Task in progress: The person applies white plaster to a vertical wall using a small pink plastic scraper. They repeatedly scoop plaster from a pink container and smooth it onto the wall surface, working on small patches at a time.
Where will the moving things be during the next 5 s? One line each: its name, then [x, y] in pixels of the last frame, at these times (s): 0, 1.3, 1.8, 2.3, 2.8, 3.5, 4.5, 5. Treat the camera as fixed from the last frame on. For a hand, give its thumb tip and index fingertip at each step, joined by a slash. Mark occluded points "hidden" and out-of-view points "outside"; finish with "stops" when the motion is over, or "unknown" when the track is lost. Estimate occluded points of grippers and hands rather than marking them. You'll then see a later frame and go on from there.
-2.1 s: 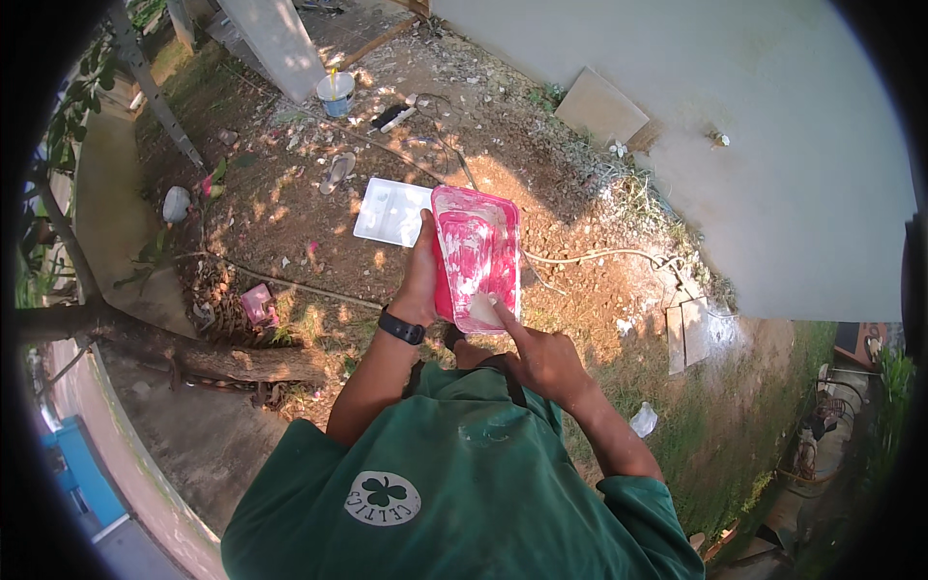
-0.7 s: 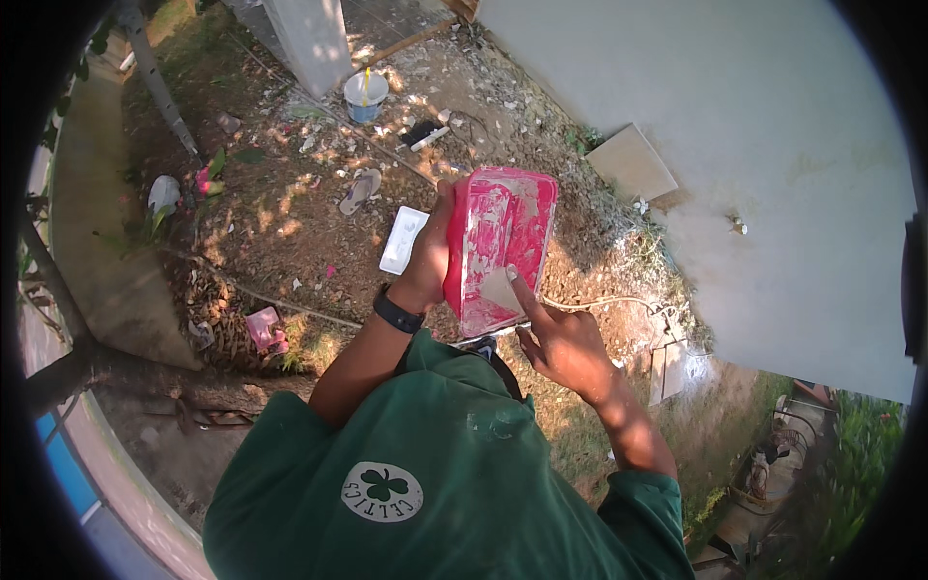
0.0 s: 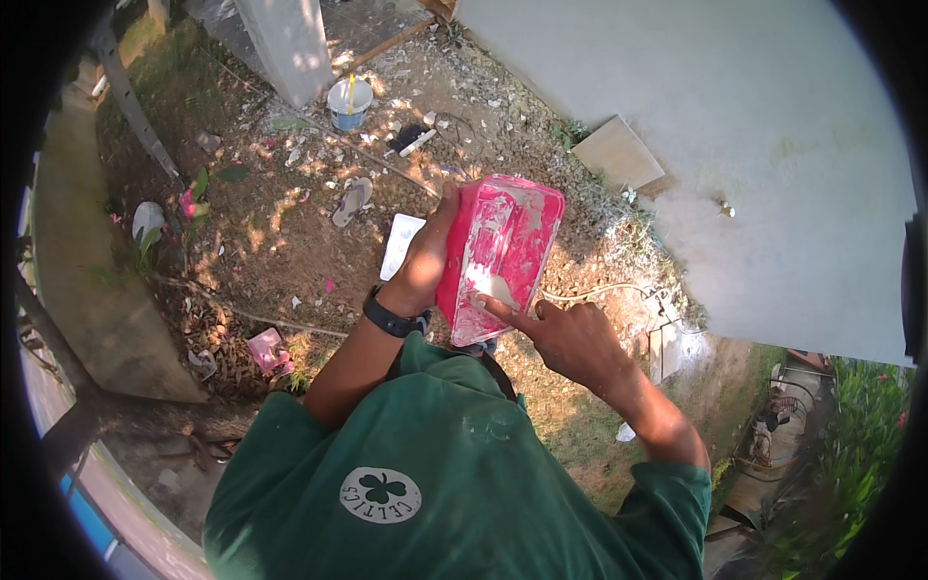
pink plastic plaster container: [500, 260] [440, 253] [453, 226] [584, 173] [576, 161] hidden hidden hidden
left hand: [442, 183]/[497, 188] [387, 190]/[437, 199] [397, 184]/[434, 182] [548, 138]/[569, 148] [565, 129]/[573, 143] unknown
right hand: [544, 329]/[492, 301] [487, 332]/[444, 297] [511, 281]/[477, 242] [671, 218]/[688, 189] [719, 229]/[719, 238] [682, 230]/[678, 231] [668, 222]/[667, 222] [671, 221]/[672, 220]

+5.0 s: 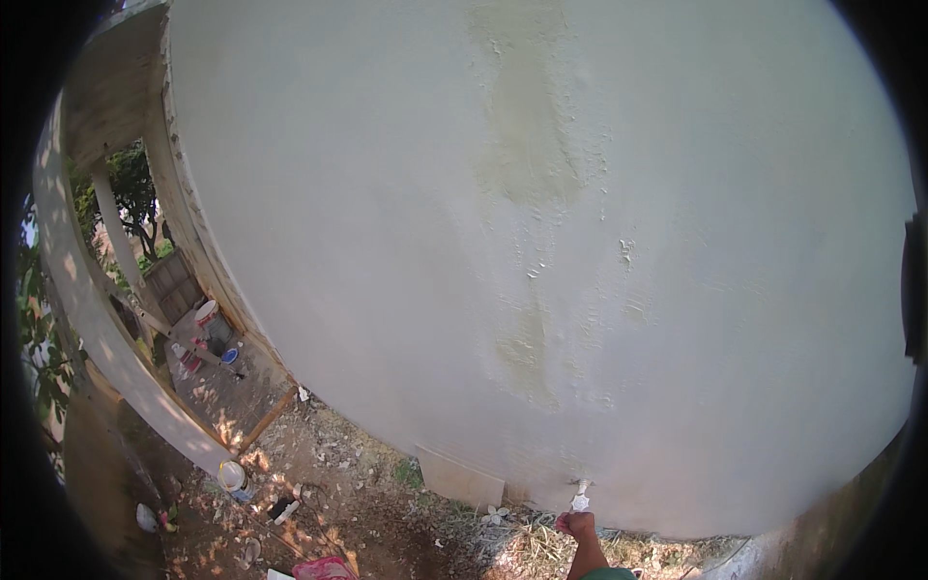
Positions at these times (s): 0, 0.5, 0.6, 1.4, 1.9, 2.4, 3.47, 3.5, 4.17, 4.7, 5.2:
pink plastic plaster container: hidden hidden hidden hidden hidden outside [198, 572] [195, 566] [153, 502] [141, 521] hidden
right hand: [563, 516]/[564, 514] [567, 501]/[576, 495] [569, 501]/[593, 487] [599, 512]/[589, 510] [432, 534]/[430, 539] outside [230, 481]/[237, 482] [228, 480]/[236, 481] [170, 472]/[174, 474] [165, 480]/[168, 477] [225, 516]/[228, 516]

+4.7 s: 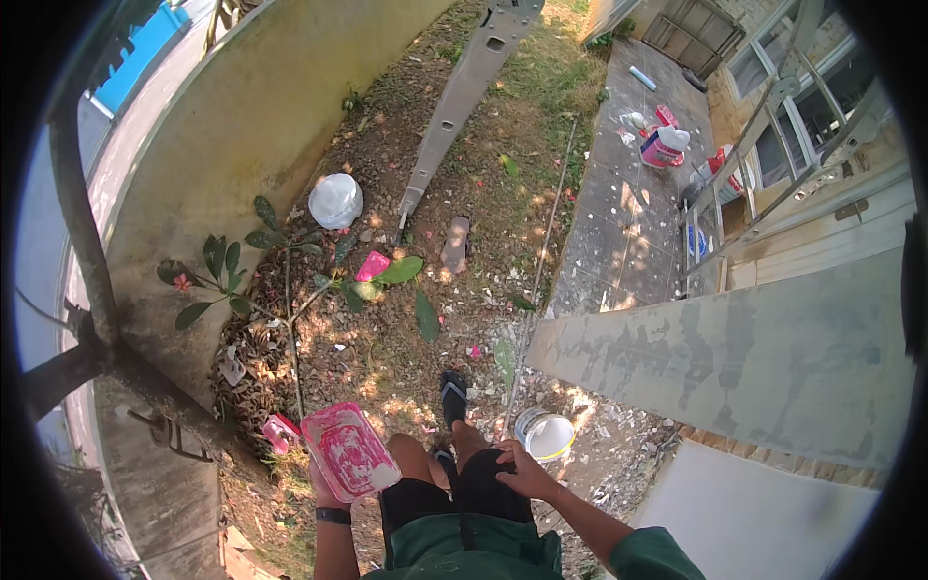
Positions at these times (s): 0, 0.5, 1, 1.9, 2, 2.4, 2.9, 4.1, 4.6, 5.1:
pink plastic plaster container: [349, 451] hidden hidden [408, 401] [415, 409] [438, 434] [478, 475] outside outside outside
small pink plastic scraper: [476, 351] [476, 351] [477, 350] [490, 321] [503, 326] [533, 481] [323, 539] outside outside outside
right hand: [497, 479]/[501, 449] [470, 406]/[473, 402] [480, 360]/[488, 361] [487, 337]/[493, 333] [499, 343]/[507, 338] [525, 482]/[527, 480] [327, 533]/[325, 534] outside outside outside

